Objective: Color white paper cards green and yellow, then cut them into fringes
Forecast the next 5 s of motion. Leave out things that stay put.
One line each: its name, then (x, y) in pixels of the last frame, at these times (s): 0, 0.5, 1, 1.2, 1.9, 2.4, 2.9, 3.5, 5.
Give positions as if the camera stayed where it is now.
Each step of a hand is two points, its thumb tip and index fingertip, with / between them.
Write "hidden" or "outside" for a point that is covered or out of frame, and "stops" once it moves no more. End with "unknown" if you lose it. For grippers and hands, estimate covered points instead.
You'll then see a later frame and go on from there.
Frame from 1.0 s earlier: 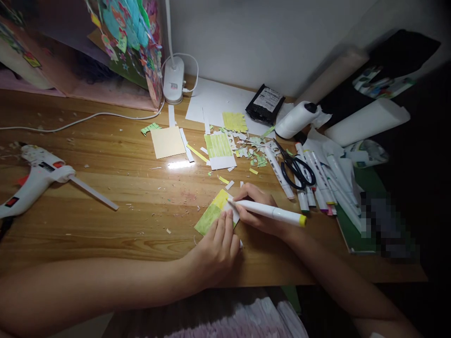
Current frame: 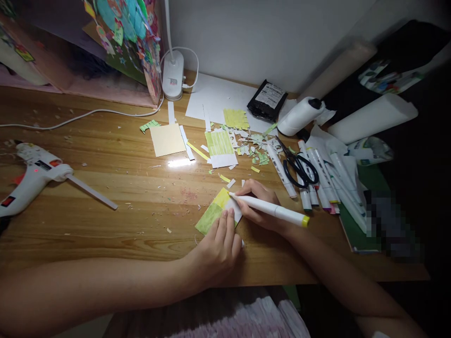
white marker with yellow end: (270, 208) (271, 204) (274, 205) (274, 212) (278, 219) (276, 219) (272, 226) (271, 233) (271, 232)
right hand: (239, 200)/(240, 198) (239, 198)/(241, 197) (243, 200)/(243, 199) (246, 201)/(245, 201) (245, 207)/(245, 207) (245, 206)/(246, 207) (242, 211)/(243, 214) (239, 216)/(241, 221) (241, 214)/(245, 220)

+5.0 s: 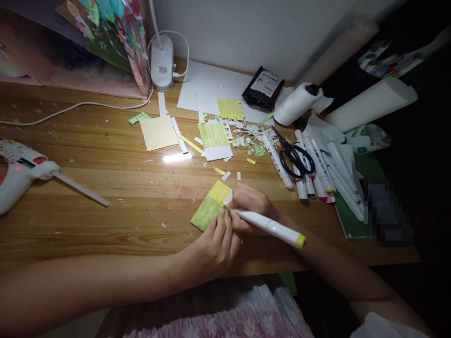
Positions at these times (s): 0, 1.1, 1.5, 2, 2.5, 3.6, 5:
white marker with yellow end: (266, 223) (269, 195) (263, 219) (262, 225) (265, 218) (267, 222) (263, 233)
white marker cap: hidden (233, 235) (238, 247) (240, 250) (240, 249) (240, 251) hidden
left hand: (239, 244)/(233, 229) (229, 241)/(229, 229) (234, 253)/(231, 236) (234, 255)/(231, 239) (236, 254)/(229, 240) (235, 255)/(229, 238) (237, 256)/(229, 244)
right hand: (235, 207)/(239, 212) (239, 192)/(238, 185) (231, 211)/(234, 212) (231, 210)/(237, 214) (233, 203)/(240, 207) (236, 205)/(244, 210) (228, 215)/(237, 220)

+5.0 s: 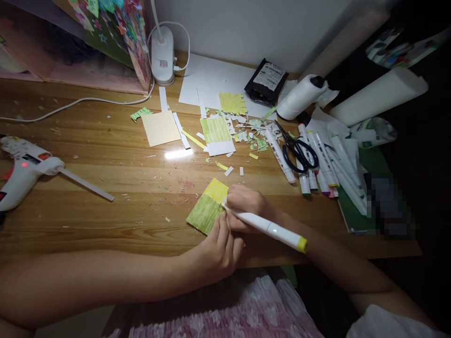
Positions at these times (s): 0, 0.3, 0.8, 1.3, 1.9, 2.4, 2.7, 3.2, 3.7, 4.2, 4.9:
white marker with yellow end: (266, 226) (267, 224) (273, 209) (280, 199) (272, 212) (273, 213) (273, 206) (274, 209) (274, 207) (272, 202) (284, 192)
white marker cap: hidden hidden hidden (243, 254) (242, 250) (242, 247) (239, 250) (242, 252) (242, 247) (243, 246) (236, 239)
left hand: (240, 248)/(232, 237) (239, 249)/(231, 237) (239, 247)/(234, 228) (239, 259)/(237, 241) (240, 257)/(233, 241) (236, 256)/(234, 236) (235, 260)/(231, 243) (238, 261)/(233, 244) (239, 253)/(234, 239) (238, 252)/(234, 238) (229, 243)/(228, 236)
right hand: (230, 209)/(240, 213) (230, 209)/(240, 213) (236, 204)/(239, 204) (239, 197)/(238, 194) (231, 206)/(243, 213) (232, 209)/(243, 215) (231, 209)/(242, 215) (234, 207)/(245, 214) (233, 203)/(244, 210) (232, 201)/(243, 208) (239, 189)/(245, 188)

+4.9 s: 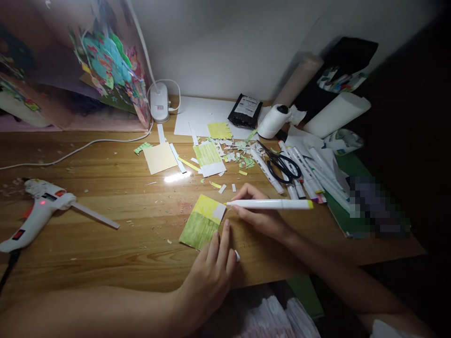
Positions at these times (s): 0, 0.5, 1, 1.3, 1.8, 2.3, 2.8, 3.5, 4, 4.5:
white marker with yellow end: (270, 204) (252, 217) (252, 211) (252, 213) (251, 212) (251, 201) (250, 207) (257, 207) stops
white marker cap: (237, 255) (239, 256) (240, 255) (241, 256) (241, 258) (241, 259) (242, 258) (241, 257) (239, 249) (237, 246)
left hand: (231, 260)/(229, 253) (236, 263)/(228, 248) (237, 264)/(228, 249) (237, 264)/(228, 249) (238, 263)/(228, 249) (238, 264)/(227, 250) (238, 265)/(228, 249) (239, 264)/(228, 252) (234, 253)/(227, 253) (231, 251)/(227, 250)
right hand: (232, 206)/(238, 204) (221, 212)/(230, 216) (220, 210)/(230, 214) (219, 211)/(229, 215) (219, 211)/(229, 214) (219, 205)/(228, 209) (217, 208)/(226, 211) (225, 205)/(234, 209) stops

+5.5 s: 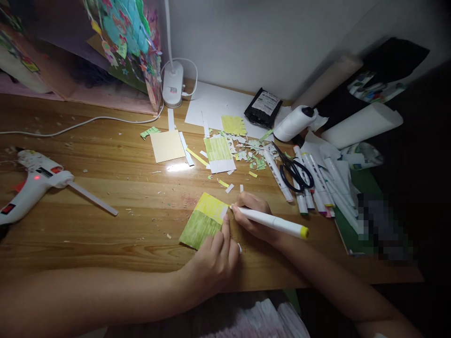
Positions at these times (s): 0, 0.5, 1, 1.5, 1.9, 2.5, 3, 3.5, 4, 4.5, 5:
white marker with yellow end: (269, 221) (268, 233) (268, 244) (267, 233) (269, 218) (266, 238) (269, 240) (271, 217) (258, 225) (260, 215) (230, 218)
white marker cap: (240, 248) (242, 256) (243, 257) (243, 257) (244, 257) (244, 258) (244, 259) (243, 258) (244, 257) (243, 257) (239, 255)
left hand: (233, 252)/(228, 248) (236, 262)/(233, 242) (238, 264)/(233, 242) (236, 264)/(232, 245) (238, 265)/(232, 245) (238, 264)/(232, 246) (236, 264)/(233, 245) (238, 265)/(232, 246) (236, 263)/(233, 246) (237, 263)/(232, 246) (232, 262)/(236, 247)
right hand: (233, 207)/(243, 215) (230, 215)/(242, 224) (229, 221)/(241, 231) (228, 215)/(239, 223) (229, 209)/(239, 217) (226, 216)/(236, 225) (229, 215)/(240, 227) (229, 208)/(238, 215) (220, 211)/(232, 220) (222, 199)/(227, 200) (218, 210)/(216, 196)

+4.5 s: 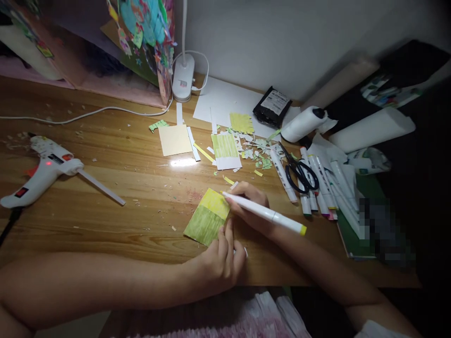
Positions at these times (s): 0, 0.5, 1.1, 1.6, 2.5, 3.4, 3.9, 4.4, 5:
white marker with yellow end: (265, 212) (235, 214) (319, 166) (306, 210) (311, 186) (306, 180) (286, 200) (442, 210) (278, 192)
green and yellow paper card: (208, 217) (205, 216) (283, 161) stops
green and white paper card: (226, 151) (226, 151) (226, 151) (226, 151) (227, 147) (214, 187) (231, 230) (227, 232) (219, 219)
white marker cap: (245, 253) (241, 250) (235, 211) (226, 201) hidden hidden hidden (202, 309) (242, 250)
left hand: (239, 258)/(235, 241) (233, 256)/(238, 243) (235, 216)/(231, 216) (229, 205)/(227, 206) (244, 177)/(238, 166) (209, 185)/(203, 170) (235, 260)/(235, 224) (220, 326)/(220, 305) (234, 251)/(231, 242)
right hand: (228, 195)/(232, 196) (223, 205)/(222, 192) (307, 155)/(312, 153) (266, 203)/(258, 199) (291, 181)/(283, 184) (300, 180)/(299, 158) (275, 224)/(280, 174) (409, 199)/(363, 196) (271, 176)/(245, 178)

